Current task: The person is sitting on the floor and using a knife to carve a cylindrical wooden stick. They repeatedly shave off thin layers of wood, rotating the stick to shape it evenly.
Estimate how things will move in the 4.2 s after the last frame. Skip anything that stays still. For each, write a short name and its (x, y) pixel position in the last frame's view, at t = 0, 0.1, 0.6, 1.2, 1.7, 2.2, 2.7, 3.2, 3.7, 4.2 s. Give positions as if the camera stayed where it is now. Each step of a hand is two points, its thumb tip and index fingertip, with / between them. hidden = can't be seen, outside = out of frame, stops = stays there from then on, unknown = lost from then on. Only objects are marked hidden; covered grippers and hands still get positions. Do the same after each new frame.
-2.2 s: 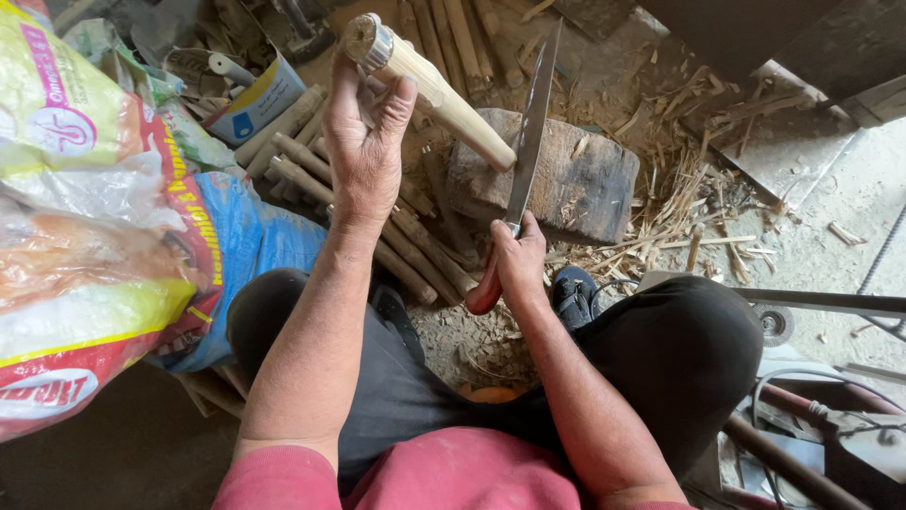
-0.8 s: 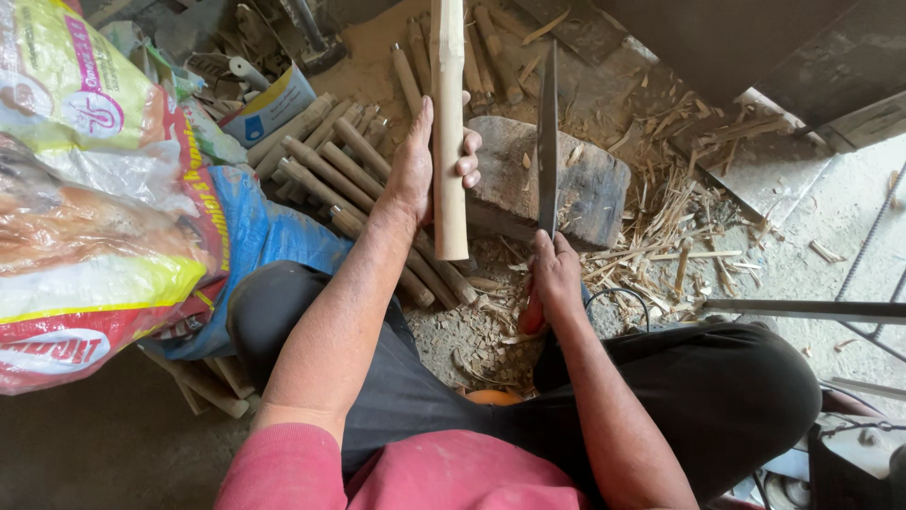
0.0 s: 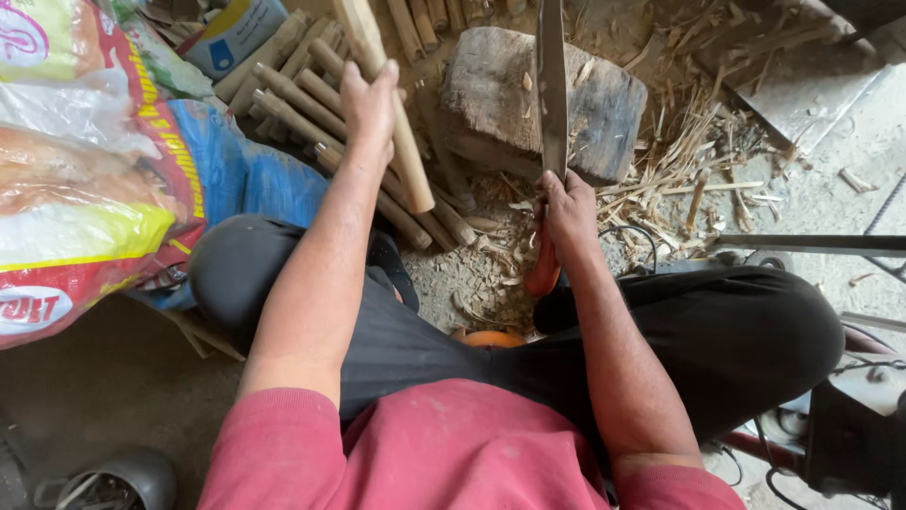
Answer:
long knife with red handle: (553, 127) (547, 131) (545, 122) (553, 121) (547, 119) (565, 131) (608, 119) (618, 127) (625, 141) (572, 116)
smooth wooden handle with metal ferrule: (386, 96) (373, 127) (376, 180) (395, 207) stops
rough wooden stick with metal ferrule: (446, 213) (446, 213) (446, 213) (446, 213) (445, 184) (484, 144) (649, 134) (588, 120) (586, 115) (582, 98)
left hand: (393, 71)/(380, 70) (385, 107)/(362, 97) (384, 166)/(357, 159) (413, 150)/(397, 132) (423, 147)/(413, 136) (398, 57)/(390, 34) (529, 62)/(509, 11) (521, 109)/(512, 47) (509, 105)/(509, 52) (532, 115)/(530, 56)
right hand: (547, 175)/(540, 186) (543, 175)/(537, 186) (539, 167)/(542, 169) (547, 161)/(549, 161) (540, 159)/(543, 157) (560, 194)/(552, 188) (574, 200)/(561, 197) (583, 221)/(571, 206) (582, 226)/(576, 219) (555, 201)/(554, 201)

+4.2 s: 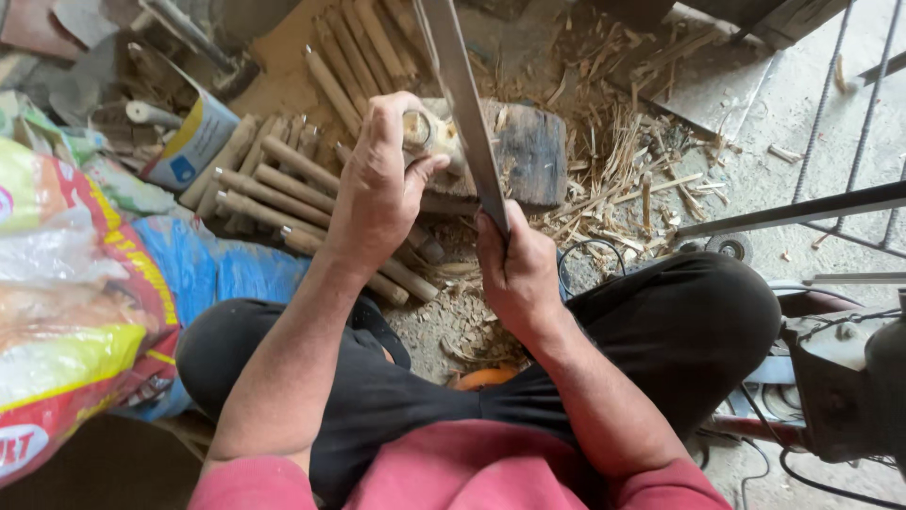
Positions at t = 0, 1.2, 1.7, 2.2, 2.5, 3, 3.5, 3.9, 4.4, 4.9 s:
long knife with red handle: (477, 149) (457, 143) (505, 157) (442, 156) (464, 153) (469, 146) (472, 149) (462, 138) (466, 139) (458, 151)
rough wooden stick with metal ferrule: (437, 140) (438, 149) (430, 144) (419, 149) (424, 153) (423, 140) (426, 144) (427, 132) (433, 132) (425, 132)
left hand: (443, 155)/(420, 109) (451, 158)/(433, 132) (434, 166)/(406, 124) (415, 162)/(410, 118) (432, 148)/(404, 95) (429, 156)/(397, 107) (437, 160)/(408, 119) (426, 152)/(404, 102) (440, 150)/(424, 104) (416, 159)/(399, 106)
right hand: (484, 225)/(484, 225) (474, 209)/(477, 203) (490, 221)/(485, 222) (468, 224)/(468, 221) (485, 217)/(479, 213) (488, 209)/(484, 210) (492, 211)/(488, 217) (478, 220)/(469, 215) (476, 226)/(468, 227) (462, 217)/(460, 222)

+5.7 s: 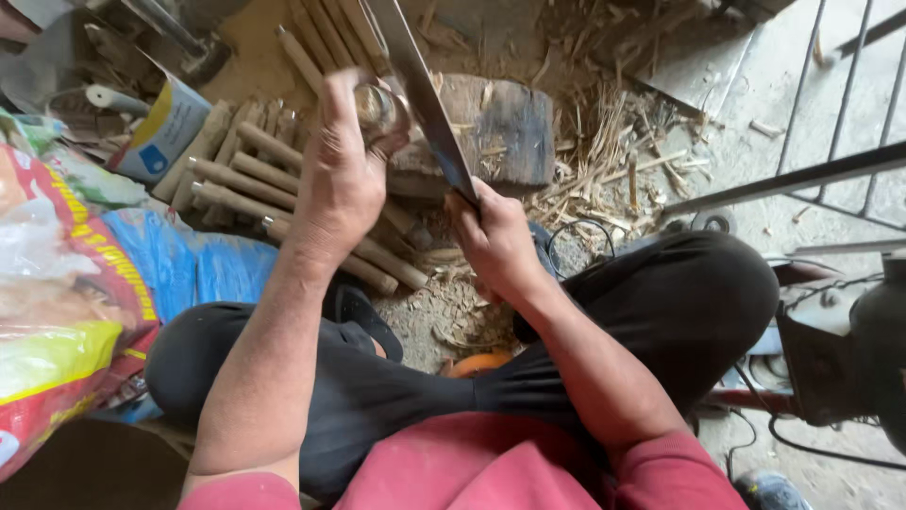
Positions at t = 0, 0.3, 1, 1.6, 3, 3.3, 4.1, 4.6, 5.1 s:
long knife with red handle: (436, 125) (428, 124) (435, 129) (464, 133) (494, 126) (503, 127) (461, 134) (431, 145) (464, 130)
rough wooden stick with metal ferrule: (392, 113) (394, 110) (406, 118) (413, 113) (433, 186) (390, 93) (391, 117) (391, 121) (401, 112)
left hand: (393, 122)/(366, 56) (404, 117)/(374, 74) (403, 129)/(373, 72) (413, 130)/(392, 99) (424, 147)/(437, 150) (404, 121)/(388, 79) (390, 135)/(361, 76) (396, 133)/(370, 75) (397, 136)/(367, 81)
right hand: (457, 186)/(452, 197) (453, 179)/(455, 188) (457, 171)/(464, 181) (475, 182)/(477, 186) (503, 185)/(496, 188) (504, 208)/(494, 217) (480, 213)/(474, 208) (456, 215)/(454, 212) (475, 207)/(471, 210)

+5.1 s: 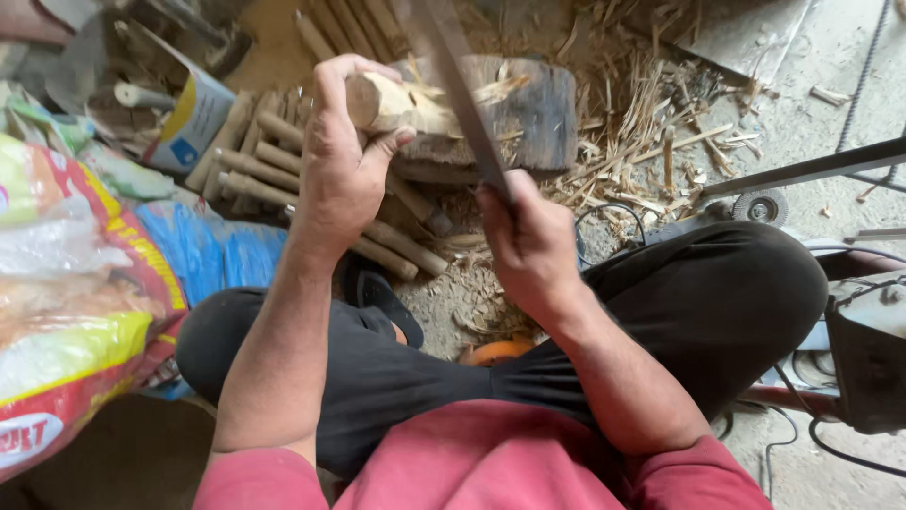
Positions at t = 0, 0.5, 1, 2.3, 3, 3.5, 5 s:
long knife with red handle: (473, 125) (513, 149) (458, 139) (469, 123) (515, 147) (477, 133) (498, 145)
rough wooden stick with metal ferrule: (408, 109) (408, 125) (417, 117) (422, 101) (421, 130) (411, 122) (430, 115)
left hand: (406, 133)/(371, 80) (409, 143)/(372, 95) (418, 140)/(377, 92) (434, 127)/(391, 70) (421, 146)/(387, 99) (409, 137)/(385, 91) (425, 142)/(389, 100)
right hand: (487, 204)/(482, 207) (493, 207)/(488, 203) (479, 200)/(479, 200) (481, 177)/(489, 185) (508, 186)/(505, 203) (486, 187)/(484, 191) (503, 211)/(503, 212)

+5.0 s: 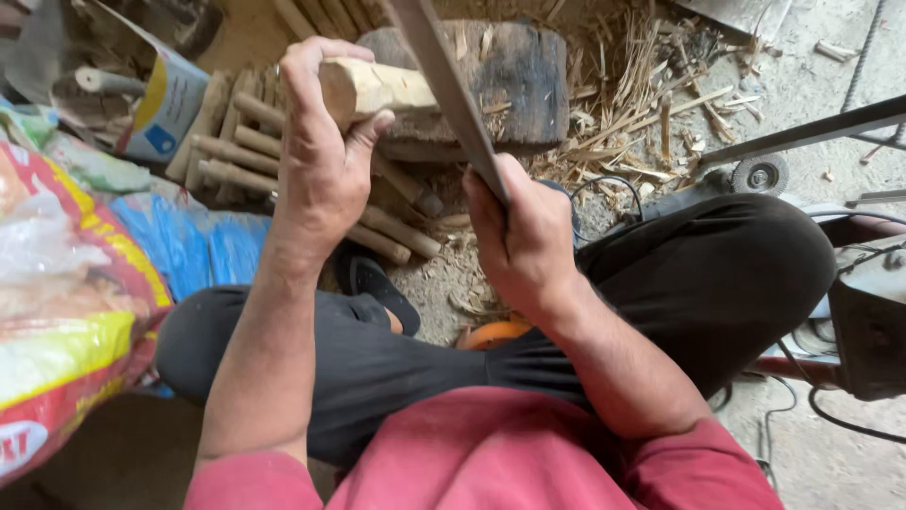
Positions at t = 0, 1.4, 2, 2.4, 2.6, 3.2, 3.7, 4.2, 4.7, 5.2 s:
long knife with red handle: (463, 120) (412, 125) (463, 121) (463, 128) (439, 103) (431, 121) (420, 124) (426, 119) (432, 110) (413, 112)
rough wooden stick with metal ferrule: (386, 91) (371, 109) (377, 99) (380, 97) (378, 85) (386, 96) (377, 107) (384, 107) (394, 99) (406, 165)
left hand: (385, 122)/(336, 77) (377, 112)/(328, 60) (385, 119)/(334, 72) (386, 121)/(336, 79) (386, 108)/(329, 57) (390, 118)/(345, 76) (387, 113)/(330, 70) (390, 112)/(335, 71) (404, 129)/(353, 77) (412, 102)/(424, 97)
right hand: (473, 194)/(473, 194) (447, 185)/(449, 182) (457, 177)/(460, 178) (461, 182)/(463, 186) (460, 171)/(459, 176) (451, 170)/(457, 172) (447, 166)/(459, 172) (448, 164)/(456, 172) (461, 161)/(472, 168) (462, 191)/(470, 190)

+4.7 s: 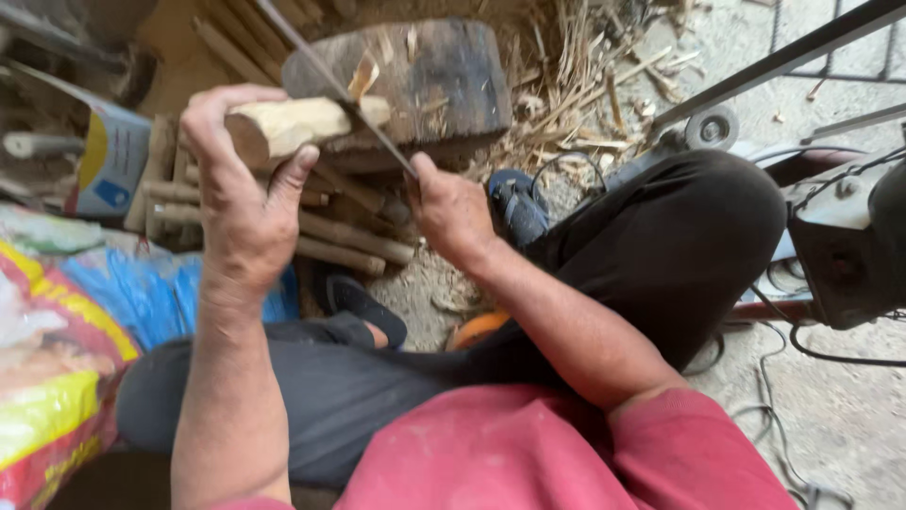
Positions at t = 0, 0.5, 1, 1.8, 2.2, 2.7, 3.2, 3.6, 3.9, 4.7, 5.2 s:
long knife with red handle: (368, 120) (348, 126) (428, 97) (358, 109) (318, 105) (317, 110) (321, 112) (326, 109) (318, 128) (329, 119) (387, 135)
rough wooden stick with metal ferrule: (307, 123) (350, 182) (285, 97) (270, 118) (275, 129) (278, 130) (279, 132) (284, 134) (274, 130) (268, 115) (281, 123)
left hand: (324, 152)/(259, 107) (343, 118)/(358, 109) (313, 117)/(246, 55) (275, 138)/(221, 82) (304, 152)/(242, 94) (310, 150)/(251, 93) (312, 150)/(256, 98) (308, 148)/(256, 98) (286, 123)/(231, 61) (288, 140)/(229, 98) (293, 153)/(236, 110)
right hand: (408, 168)/(421, 173) (414, 199)/(422, 197) (449, 208)/(450, 216) (396, 188)/(392, 191) (368, 189)/(366, 190) (361, 191)/(358, 192) (368, 193)/(365, 191) (370, 187)/(368, 181) (360, 177)/(355, 170) (377, 199)/(379, 202) (385, 204)/(384, 202)

